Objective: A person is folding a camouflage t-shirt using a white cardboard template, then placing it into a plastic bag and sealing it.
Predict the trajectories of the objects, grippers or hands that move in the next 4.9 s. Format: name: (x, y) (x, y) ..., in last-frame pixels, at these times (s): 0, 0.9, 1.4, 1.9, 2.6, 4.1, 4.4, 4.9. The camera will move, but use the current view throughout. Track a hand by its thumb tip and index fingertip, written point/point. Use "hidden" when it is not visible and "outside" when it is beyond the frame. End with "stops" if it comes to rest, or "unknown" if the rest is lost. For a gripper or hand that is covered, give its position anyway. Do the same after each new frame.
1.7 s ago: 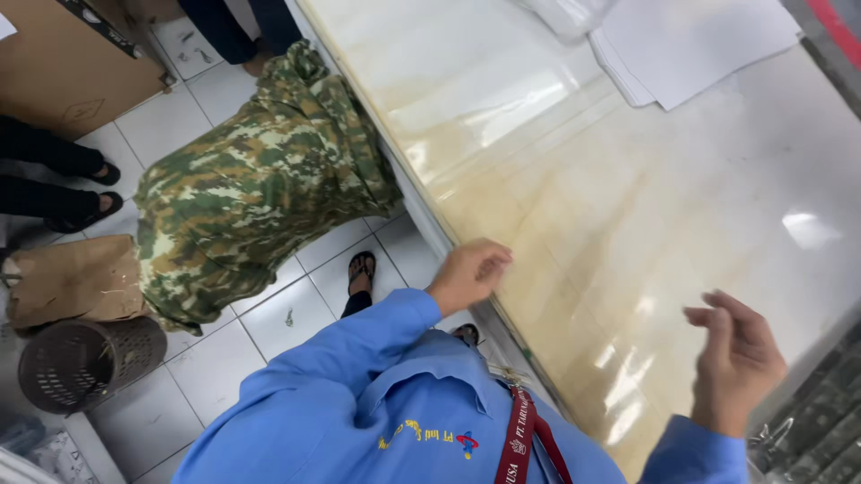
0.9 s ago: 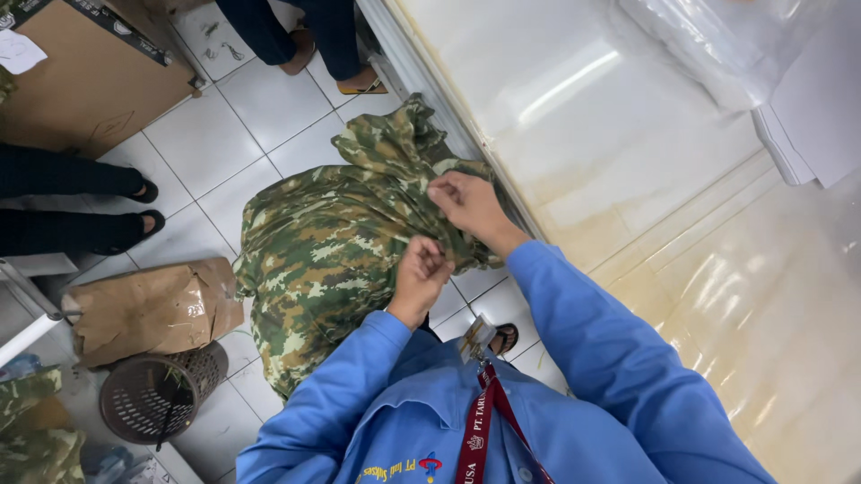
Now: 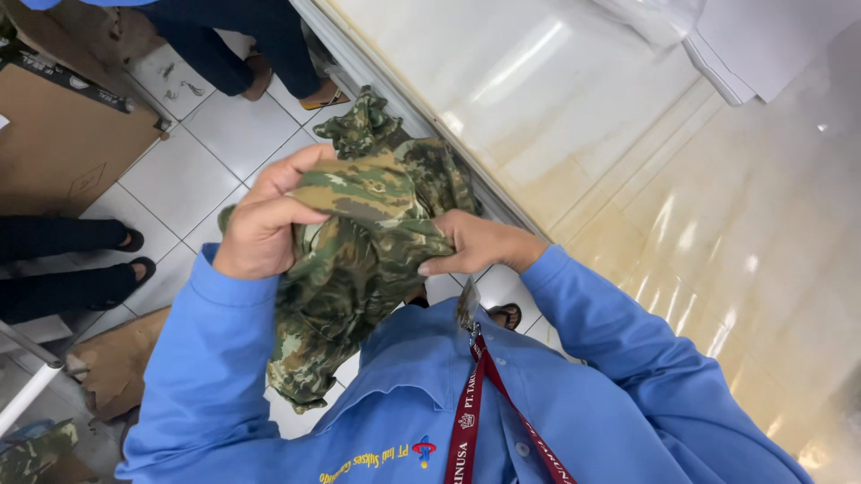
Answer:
camouflage t-shirt: (357, 249) (522, 144) (510, 151) (513, 157) (519, 148) (508, 141) (510, 136) (523, 128)
left hand: (316, 223)/(341, 174) (357, 19)/outside (456, 87)/(410, 55) (433, 89)/(396, 69) (360, 215)/(349, 173) (518, 28)/outside (510, 22)/outside (525, 25)/outside
right hand: (412, 279)/(410, 274) (768, 84)/(765, 78) (638, 95)/(660, 67) (649, 60)/(667, 35) (678, 206)/(706, 190) (682, 24)/(691, 20) (716, 12)/(720, 7) (591, 109)/(593, 79)

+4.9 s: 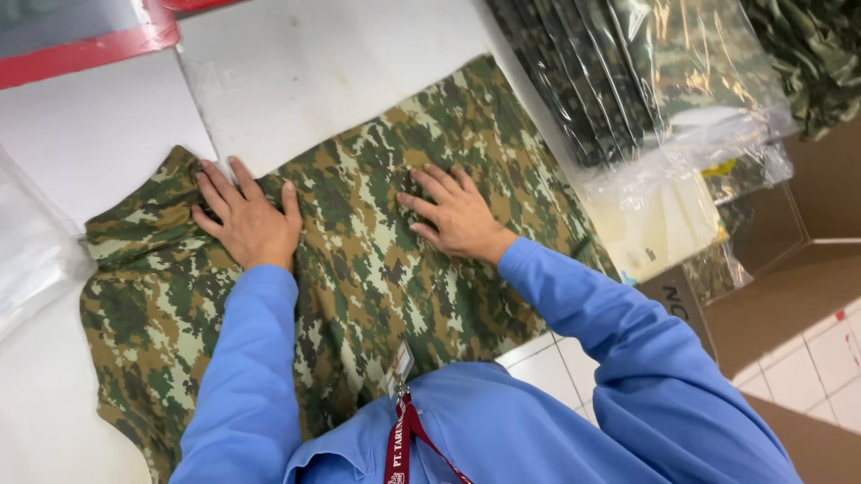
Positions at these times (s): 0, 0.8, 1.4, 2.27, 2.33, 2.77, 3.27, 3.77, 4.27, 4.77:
camouflage t-shirt: (357, 269) (337, 284) (347, 285) stops
white cardboard template: hidden hidden hidden outside outside outside outside outside (304, 375) (339, 356)
left hand: (289, 190)/(231, 165) (343, 409)/(295, 378) (342, 404)/(289, 376) (329, 388)/(287, 367) (329, 389)/(286, 367) (334, 387)/(287, 367) (329, 390)/(287, 370) (328, 392)/(284, 371) (169, 421)/(182, 372) (286, 437)/(290, 416)
right hand: (412, 235)/(401, 201) (598, 284)/(606, 280) (592, 284)/(599, 271) outside outside unknown

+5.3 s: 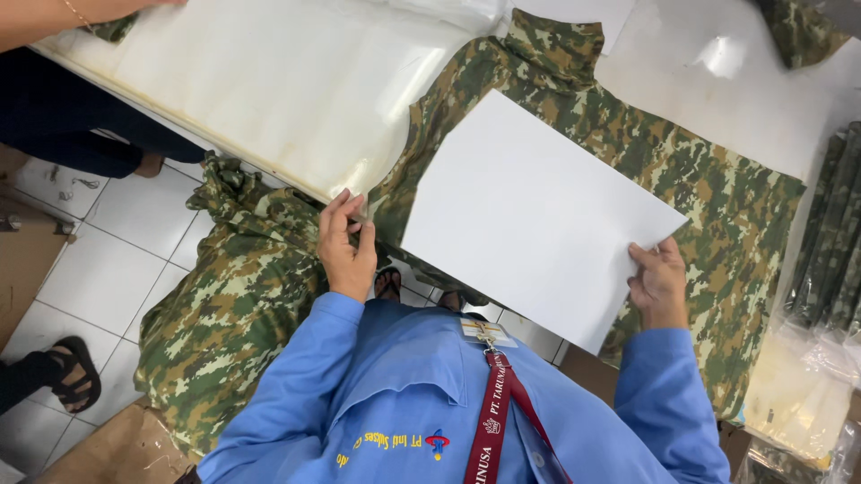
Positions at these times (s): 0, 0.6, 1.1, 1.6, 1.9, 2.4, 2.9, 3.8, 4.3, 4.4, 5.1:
camouflage t-shirt: (632, 155) (629, 158) (629, 158) (645, 156) (585, 115) (638, 171) (683, 212) (688, 227) (666, 203) (659, 208) (646, 218)
white cardboard template: (538, 219) (501, 198) (497, 203) (486, 266) (486, 266) (486, 266) (486, 266) (486, 266) (510, 215) (508, 216) (504, 193)
left hand: (365, 228)/(361, 207) (334, 230)/(328, 208) (482, 173)/(475, 138) (491, 162)/(468, 128) (491, 158)/(469, 122) (456, 151)/(449, 117) (465, 156)/(468, 166) (447, 185)/(488, 161) (447, 144)/(480, 112) (448, 142)/(477, 114) (465, 124)/(461, 130)
right hand: (630, 252)/(648, 236) (596, 225)/(609, 211) (590, 220)/(602, 204) (583, 87)/(603, 46) (550, 70)/(553, 40) (504, 220)/(508, 226) (714, 166)/(709, 147) (770, 293)/(783, 280) (748, 227)/(800, 224) (751, 226)/(801, 229) (535, 231)/(532, 228)

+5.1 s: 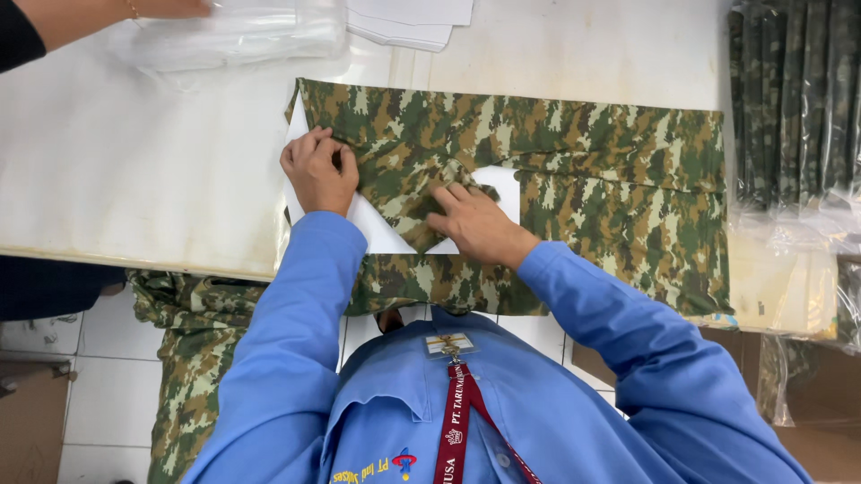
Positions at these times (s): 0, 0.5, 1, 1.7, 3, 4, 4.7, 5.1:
camouflage t-shirt: (522, 195) (532, 209) (520, 214) (508, 185) (461, 136) (486, 146) (514, 152) (518, 159)
white cardboard template: (377, 231) (377, 231) (377, 231) (377, 231) (288, 123) (315, 157) (314, 126) (314, 126)
left hand: (342, 154)/(341, 161) (311, 281)/(225, 275) (365, 346)/(369, 328) (412, 236)/(412, 217) (296, 222)/(287, 214) (312, 235)/(292, 218) (326, 203)/(321, 204) (339, 182)/(328, 167)
right hand: (448, 231)/(444, 230) (694, 287)/(726, 290) (730, 316)/(737, 319) (700, 215)/(708, 208) (302, 194)/(281, 192) (359, 152)/(342, 149) (405, 122)/(399, 118) (369, 160)/(372, 151)

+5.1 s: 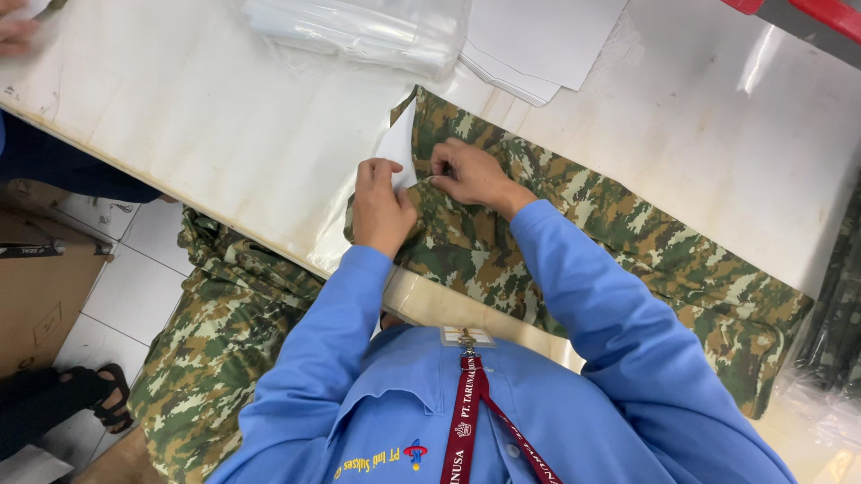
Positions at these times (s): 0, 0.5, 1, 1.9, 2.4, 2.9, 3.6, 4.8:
camouflage t-shirt: (579, 242) (582, 242) (591, 251) (560, 221) (566, 233) (553, 223) (508, 242) (509, 234)
left hand: (400, 199)/(395, 182) (421, 184)/(410, 158) (427, 181)/(429, 182) (422, 185)/(408, 161) (418, 187)/(404, 165) (420, 187)/(406, 163) (416, 193)/(383, 144) (409, 193)/(376, 135)
right hand: (435, 188)/(441, 181) (437, 194)/(436, 179) (439, 178)/(440, 178) (641, 57)/(634, 41) (639, 79)/(639, 68) (627, 94)/(633, 88) (423, 175)/(410, 170) (417, 175)/(411, 182)

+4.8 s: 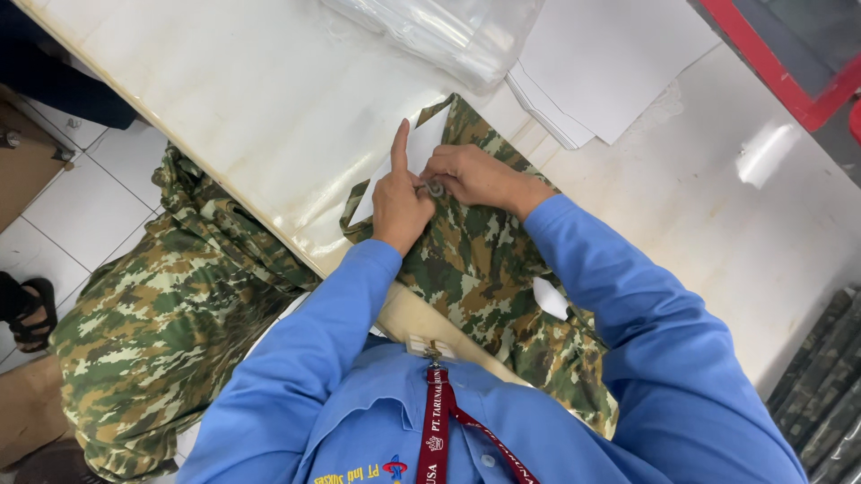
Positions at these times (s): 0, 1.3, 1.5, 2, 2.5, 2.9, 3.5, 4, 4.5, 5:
camouflage t-shirt: (511, 269) (566, 310) (566, 310) (570, 309) (497, 264) (451, 219) (524, 255) (589, 290) (589, 308) (585, 309)
white cardboard template: (417, 145) (417, 145) (417, 145) (417, 145) (417, 145) (425, 214) (435, 295) (462, 329) (491, 363) (477, 357)
small clear plastic clip: (433, 188) hidden hidden (420, 172) (420, 172) hidden hidden hidden hidden hidden
left hand: (421, 199)/(405, 132) (493, 218)/(490, 171) (496, 221)/(504, 180) (539, 316)/(546, 322) (450, 253)/(460, 232) (384, 256)/(382, 221) (411, 373)/(427, 358) (473, 279)/(484, 263) (473, 304)/(488, 267) (460, 302)/(478, 308)
right hand: (434, 182)/(426, 188) (695, 428)/(734, 429) (693, 424)/(725, 439) (734, 451)/(783, 459) (557, 239)/(620, 167) (346, 152)/(387, 93) (582, 277)/(622, 236) (616, 383)/(603, 377) (593, 384)/(596, 389) (583, 394)/(585, 388)

